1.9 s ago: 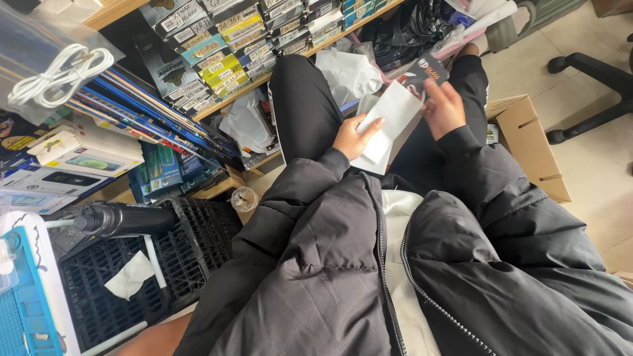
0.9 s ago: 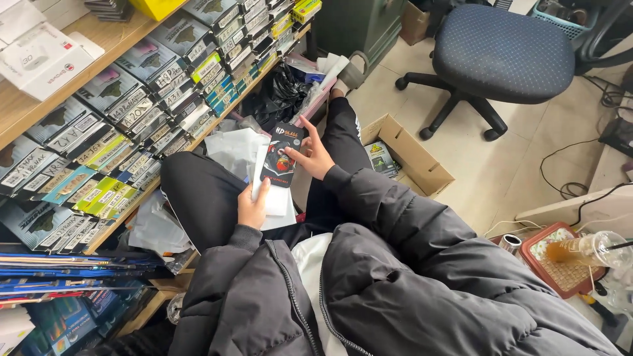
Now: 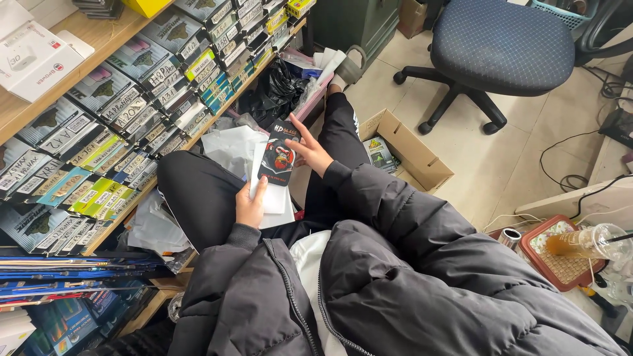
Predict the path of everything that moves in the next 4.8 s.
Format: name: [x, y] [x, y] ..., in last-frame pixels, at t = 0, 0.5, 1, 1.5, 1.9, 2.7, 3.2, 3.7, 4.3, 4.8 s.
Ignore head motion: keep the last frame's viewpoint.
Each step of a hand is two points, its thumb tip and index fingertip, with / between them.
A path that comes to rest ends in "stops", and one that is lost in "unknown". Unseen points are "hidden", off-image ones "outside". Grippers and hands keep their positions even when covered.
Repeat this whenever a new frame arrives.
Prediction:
stack of white sleeves: [275, 205] [274, 203] [278, 200] [279, 199] [283, 195] [278, 189] [277, 196] [281, 197] stops
black and red HD Glass screen protector: [280, 153] [277, 152] [277, 147] [283, 150] [274, 147] [263, 141] [272, 144] [283, 146] [285, 147] [273, 142]
white translucent sleeve: [257, 168] [255, 167] [258, 166] [260, 165] [259, 161] [249, 156] [251, 156] [261, 160] [264, 159] [257, 157]
right hand: [283, 141]/[289, 114] [272, 167]/[263, 149] [278, 177]/[264, 152] [288, 140]/[288, 114] [277, 177]/[258, 166] [278, 172]/[265, 172] [275, 155]/[268, 127] [288, 131]/[286, 110] [285, 141]/[279, 119] [277, 171]/[261, 161]

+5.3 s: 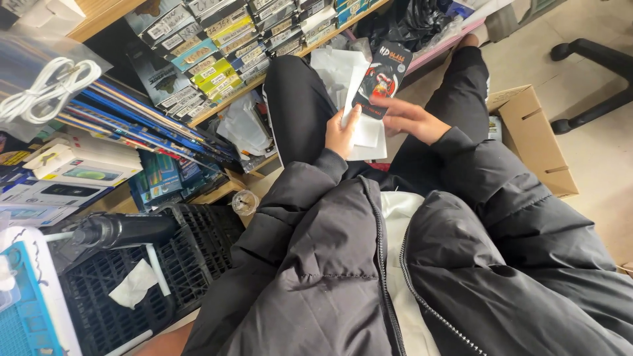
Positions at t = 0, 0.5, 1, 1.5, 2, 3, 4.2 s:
black and red HD Glass screen protector: [383, 79] [397, 90] [398, 89] [395, 84] [408, 76] [422, 65] [418, 69]
white translucent sleeve: [353, 91] [365, 98] [366, 97] [362, 97] [374, 94] [382, 132] [381, 133]
left hand: [360, 107]/[362, 115] [371, 114]/[370, 124] [370, 112]/[364, 129] [368, 111]/[369, 122] [381, 110]/[381, 115] [374, 111]/[360, 129] [374, 111]/[363, 128]
right hand: [385, 117]/[375, 96] [411, 81]/[423, 50] [402, 89]/[397, 66] [389, 105]/[386, 83] [411, 81]/[408, 72] [424, 71]/[426, 66] [416, 76]/[414, 67]

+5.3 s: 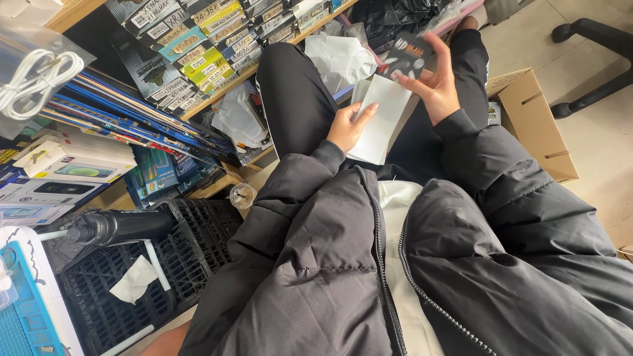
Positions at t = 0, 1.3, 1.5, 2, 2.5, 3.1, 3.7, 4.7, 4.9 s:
stack of white sleeves: [368, 123] [368, 123] [370, 124] [364, 126] [363, 124] [363, 132] [363, 135] [366, 139] [365, 142]
black screen protector with gold logo: hidden hidden hidden hidden hidden hidden [398, 77] [411, 70] [397, 80]
white translucent sleeve: [380, 117] [503, 170] hidden hidden hidden hidden hidden hidden hidden
white translucent sleeve: hidden hidden hidden hidden [371, 120] [376, 113] [380, 120] [364, 98] [360, 98]
left hand: [376, 106]/[382, 105] [367, 109]/[381, 107] [369, 108]/[383, 107] [364, 113]/[374, 107] [365, 112]/[371, 99] [373, 108]/[370, 102] [379, 115]/[376, 120] [369, 108]/[372, 112] [369, 108]/[367, 120]
right hand: [398, 80]/[422, 35] [514, 175]/[510, 170] [487, 181]/[486, 178] [494, 172]/[496, 174] [406, 66]/[405, 69] [399, 80]/[398, 75] [409, 73]/[405, 75] [428, 60]/[419, 60] [412, 68]/[404, 68]

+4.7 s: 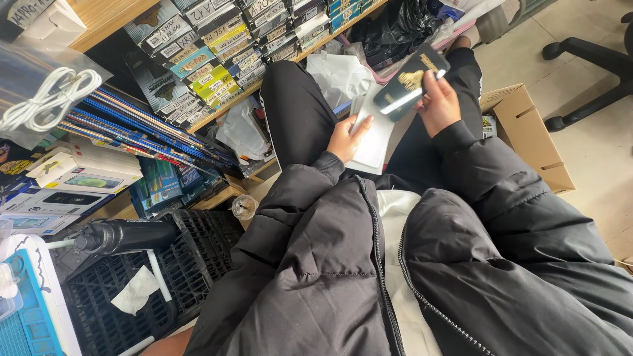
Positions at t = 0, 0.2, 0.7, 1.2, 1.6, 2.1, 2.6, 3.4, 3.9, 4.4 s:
black screen protector with gold logo: [411, 82] [399, 92] [389, 89] [396, 94] [390, 90] [390, 90] [394, 94] [386, 90] [381, 88] [374, 82]
white translucent sleeve: [367, 109] [363, 108] [359, 106] [364, 108] [359, 106] [360, 105] [363, 106] [357, 103] [355, 102] [347, 101]
left hand: [372, 119]/[374, 123] [372, 119]/[370, 130] [366, 117]/[368, 122] [370, 121]/[371, 127] [366, 116]/[368, 122] [365, 117]/[367, 124] [370, 116]/[369, 129] [364, 112]/[363, 127] [360, 116]/[361, 126] [354, 113]/[356, 120]
right hand: [428, 72]/[419, 73] [413, 80]/[405, 80] [383, 112]/[373, 91] [408, 84]/[416, 55] [379, 125]/[367, 106] [387, 114]/[380, 88] [403, 95]/[415, 60] [393, 103]/[396, 66] [385, 108]/[383, 81] [377, 133]/[363, 120]

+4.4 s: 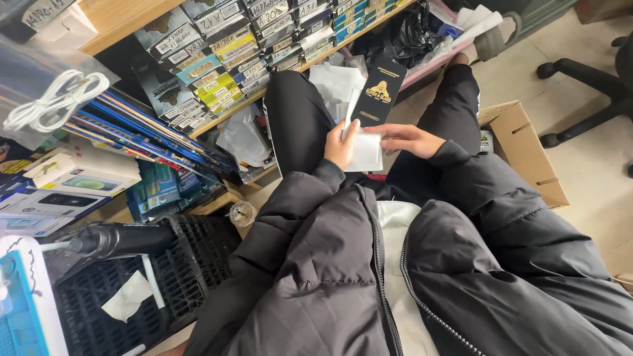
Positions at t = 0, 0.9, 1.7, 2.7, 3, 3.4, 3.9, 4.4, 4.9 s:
black screen protector with gold logo: [379, 93] [387, 96] [397, 104] [395, 106] [393, 102] [396, 105] [385, 95] [377, 90] [394, 101]
white translucent sleeve: [351, 111] [358, 110] [364, 116] [365, 115] [363, 112] [364, 116] [356, 106] [349, 108] [362, 114]
left hand: [358, 122]/[359, 129] [363, 124]/[365, 131] [370, 128]/[371, 137] [373, 126]/[373, 138] [368, 126]/[368, 138] [367, 130]/[370, 134] [359, 125]/[360, 127] [354, 120]/[356, 132] [367, 125]/[358, 140]
right hand: [381, 142]/[367, 129] [383, 138]/[371, 122] [387, 129]/[379, 106] [396, 114]/[394, 84] [385, 132]/[378, 100] [405, 105]/[422, 71] [390, 119]/[380, 114] [381, 140]/[365, 134] [407, 97]/[421, 64]

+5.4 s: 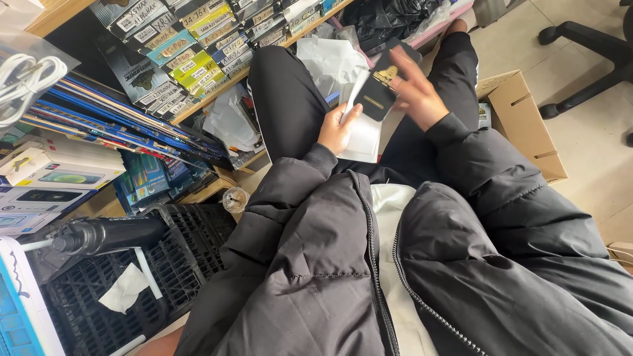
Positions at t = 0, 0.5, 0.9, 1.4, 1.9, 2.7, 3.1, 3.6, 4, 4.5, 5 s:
stack of white sleeves: [361, 138] [362, 140] [363, 140] [358, 133] [359, 130] [359, 131] [360, 133] [359, 119] [357, 120] [357, 120] [358, 115]
black screen protector with gold logo: [388, 80] [388, 81] [391, 77] [388, 83] [413, 52] [397, 69] [384, 83] hidden hidden hidden hidden
white translucent sleeve: [354, 95] [355, 96] [357, 96] [366, 129] [369, 128] [371, 129] [372, 130] [449, 69] [510, 149] hidden hidden
left hand: [359, 109]/[361, 115] [362, 108]/[364, 114] [363, 112]/[366, 112] [360, 103]/[362, 104] [362, 103]/[365, 101] [363, 103]/[354, 121] [365, 105]/[356, 122] [349, 96]/[367, 100] [351, 104]/[365, 104] [353, 108]/[364, 102] [351, 106]/[360, 98]
right hand: [393, 80]/[393, 51] [378, 111]/[365, 93] [393, 79]/[392, 69] [383, 87]/[389, 88] [412, 66]/[412, 55] [395, 87]/[388, 79] [392, 87]/[391, 63] [503, 52]/[500, 63] [537, 155]/[555, 136] [471, 183]/[476, 185] [508, 102]/[515, 111]

